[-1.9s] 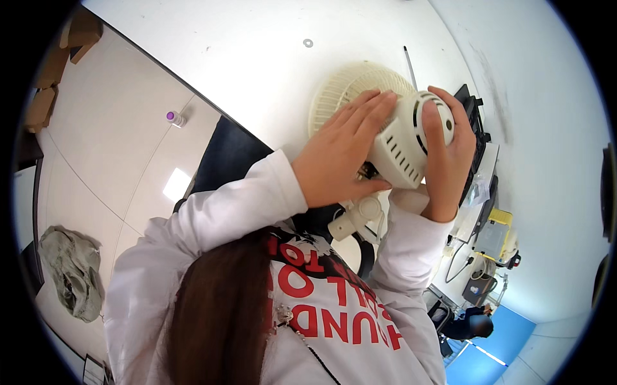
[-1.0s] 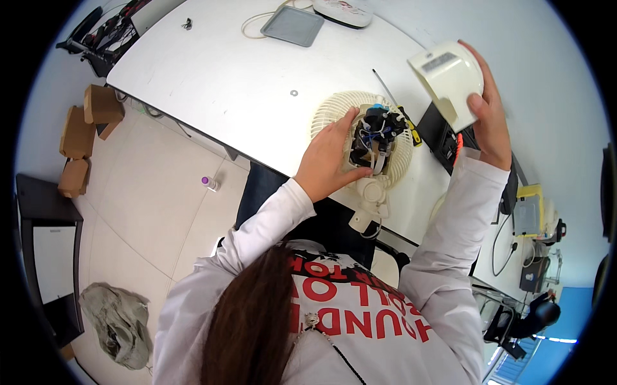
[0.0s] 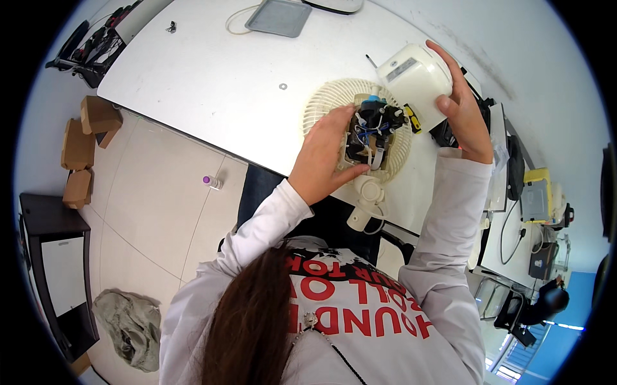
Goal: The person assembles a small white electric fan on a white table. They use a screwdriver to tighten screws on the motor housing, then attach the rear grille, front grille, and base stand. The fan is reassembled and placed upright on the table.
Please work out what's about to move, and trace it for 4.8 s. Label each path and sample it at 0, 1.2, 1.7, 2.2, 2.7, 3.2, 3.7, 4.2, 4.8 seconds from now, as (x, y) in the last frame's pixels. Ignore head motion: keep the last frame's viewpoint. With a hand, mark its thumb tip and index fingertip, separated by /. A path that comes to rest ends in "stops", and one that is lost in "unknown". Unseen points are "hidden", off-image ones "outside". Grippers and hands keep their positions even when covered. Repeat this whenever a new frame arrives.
white vented motor cover: (416, 84) (401, 72) (390, 105) (403, 134) (383, 144) (385, 150) (387, 146) (390, 153) (389, 157)
white fan head with grille and motor: (357, 129) (335, 117) (330, 112) (344, 128) (346, 142) (339, 138) (340, 136) (344, 137) (351, 141)
left hand: (363, 167)/(354, 110) (373, 149)/(349, 106) (375, 153)/(348, 105) (383, 181)/(363, 125) (376, 158)/(371, 137) (372, 163)/(363, 137) (370, 159)/(365, 135) (364, 169)/(363, 149) (360, 175)/(358, 155)
right hand: (436, 99)/(430, 46) (399, 37)/(393, 54) (392, 115)/(399, 56) (412, 191)/(422, 82) (377, 176)/(401, 113) (373, 212)/(403, 132) (377, 209)/(410, 128) (398, 182)/(416, 145) (406, 177)/(410, 155)

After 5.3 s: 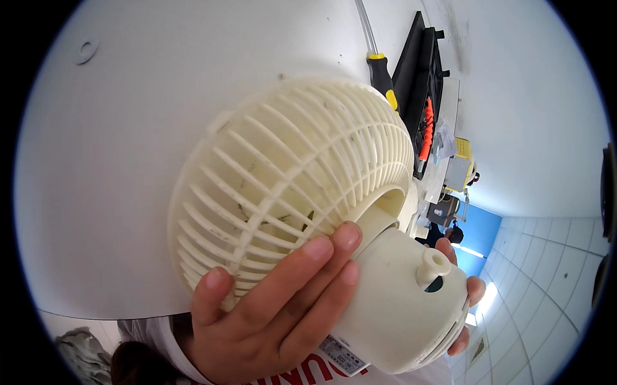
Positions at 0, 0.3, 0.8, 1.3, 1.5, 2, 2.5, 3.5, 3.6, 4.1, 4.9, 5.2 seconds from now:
white vented motor cover: (403, 303) (397, 305) (409, 291) (411, 266) (418, 279) (405, 258) (440, 210) (426, 181) (424, 184) (425, 182) (425, 182) (436, 169)
white fan head with grille and motor: (294, 188) (297, 198) (324, 197) (309, 178) (309, 177) (311, 188) (343, 194) (325, 159) (322, 158) (316, 153) (316, 153) (323, 153)
left hand: (318, 296)/(312, 265) (327, 297)/(316, 253) (306, 277)/(337, 212) (290, 259)/(337, 190) (288, 257)/(339, 191) (294, 257)/(353, 184) (303, 222)/(355, 115) (290, 199)/(338, 125) (290, 199)/(334, 125) (312, 219)/(313, 127) (305, 278)/(324, 260) (303, 271)/(326, 241)
right hand: (425, 342)/(457, 334) (393, 351)/(459, 331) (356, 323)/(480, 234) (361, 293)/(466, 245) (369, 307)/(463, 247) (343, 291)/(469, 225) (391, 274)/(485, 135) (376, 239)/(486, 124) (375, 239)/(485, 124) (418, 287)/(534, 128) (380, 284)/(359, 210) (331, 270)/(354, 207)

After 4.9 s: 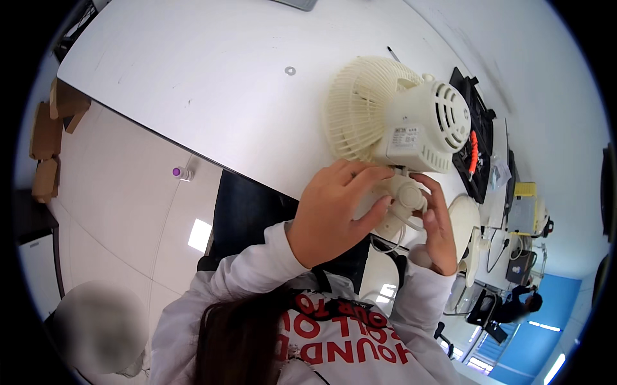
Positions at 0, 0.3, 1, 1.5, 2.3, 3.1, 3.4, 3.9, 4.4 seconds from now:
white vented motor cover: (428, 125) (429, 116) (386, 89) (357, 99) (379, 119) (409, 117) (393, 119) (348, 123) (331, 116)
white fan head with grille and motor: (376, 111) (378, 111) (416, 92) (417, 78) (438, 80) (416, 65) (421, 66) (403, 62) (394, 57)
left hand: (377, 199)/(387, 174) (375, 188)/(385, 153) (387, 165)/(346, 94) (389, 160)/(339, 108) (405, 189)/(384, 135) (390, 184)/(370, 116) (383, 181)/(350, 97) (346, 191)/(354, 188) (331, 183)/(344, 175)
right hand: (427, 210)/(414, 176) (394, 199)/(406, 162) (351, 192)/(376, 153) (345, 198)/(369, 167) (349, 195)/(371, 172) (355, 190)/(375, 159) (353, 187)/(372, 164) (343, 190)/(363, 157) (341, 193)/(358, 165)

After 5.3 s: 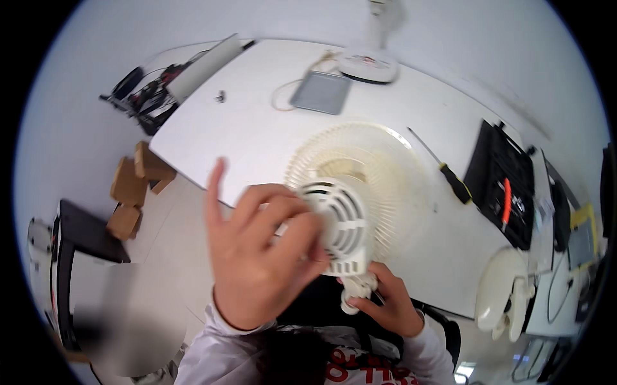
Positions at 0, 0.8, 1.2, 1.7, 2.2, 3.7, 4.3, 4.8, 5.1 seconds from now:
white vented motor cover: (339, 223) (381, 227) (370, 208) (374, 206) (379, 211) (368, 214) (366, 202) (381, 186) (380, 187)
white fan head with grille and motor: (357, 185) (379, 227) (351, 214) (354, 214) (365, 200) (360, 199) (349, 203) (351, 194) (352, 196)
left hand: (300, 235)/(305, 231) (378, 181)/(380, 169) (304, 183)/(307, 168) (289, 188)/(294, 180) (342, 216)/(351, 200) (339, 206)/(361, 185) (303, 219)/(302, 191) (308, 223)/(309, 200) (314, 225)/(310, 199)
right hand: (347, 301)/(353, 269) (370, 292)/(375, 257) (371, 296)/(376, 260) (390, 288)/(392, 258) (381, 288)/(386, 261) (368, 289)/(375, 257) (366, 283)/(379, 247) (401, 249)/(409, 224) (406, 257)/(409, 230)

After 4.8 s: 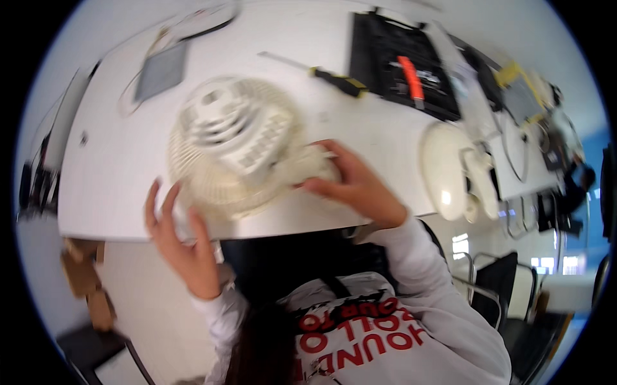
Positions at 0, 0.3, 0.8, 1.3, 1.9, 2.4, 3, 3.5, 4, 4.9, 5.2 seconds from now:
white vented motor cover: (236, 127) (231, 129) (231, 129) (231, 129) (231, 129) (231, 129) (231, 129) (232, 129) (221, 122) stops
white oval fan base: (457, 173) (457, 173) (457, 173) (457, 173) (457, 173) (457, 173) (457, 173) (457, 173) (453, 171) (405, 201) (383, 172)
left hand: (190, 209)/(178, 186) (202, 207)/(182, 183) (202, 206)/(182, 180) (295, 225)/(296, 209) (292, 233)/(289, 228) (258, 235)/(254, 228) (288, 225)/(280, 216) (291, 211)/(296, 200) (295, 193)/(306, 173) (297, 193)/(312, 172) (303, 197)/(314, 176)
right hand: (302, 183)/(303, 150) (311, 190)/(305, 156) (349, 206)/(333, 162) (342, 205)/(330, 184) (329, 218)/(331, 187) (324, 222)/(328, 193) (404, 200)/(424, 170) (485, 205)/(489, 190) (497, 206)/(496, 192) (465, 137)/(440, 131) (419, 95)/(396, 104)

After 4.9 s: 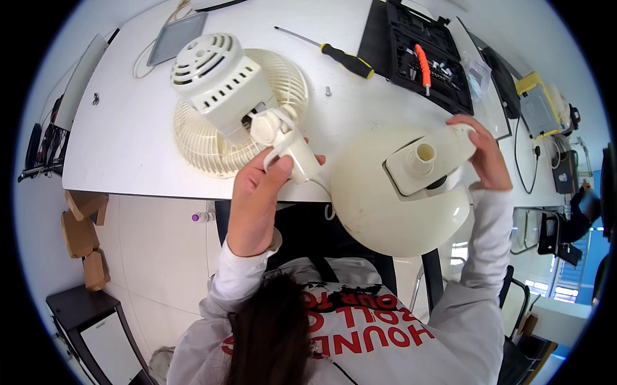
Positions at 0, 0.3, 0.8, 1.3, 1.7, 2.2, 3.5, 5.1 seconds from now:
white vented motor cover: (220, 82) (218, 80) (217, 81) (231, 83) (236, 78) (256, 19) (487, 25) outside
white fan head with grille and motor: (241, 114) (243, 116) (243, 121) (246, 111) (247, 108) (225, 62) outside (442, 44)
white oval fan base: (403, 188) (384, 154) (379, 152) (374, 162) stops
left hand: (286, 158)/(306, 141) (292, 162)/(308, 146) (299, 156)/(320, 141) (326, 158)/(331, 130) (337, 165)/(334, 126) (285, 141)/(311, 110) (378, 131)/(391, 103) (378, 129)/(397, 92)
right hand: (471, 130)/(447, 121) (428, 80)/(404, 88) (408, 74)/(397, 75) (221, 108)/(258, 26) (221, 95)/(236, 38) outside (466, 61)/(432, 19) (506, 52)/(519, 50)

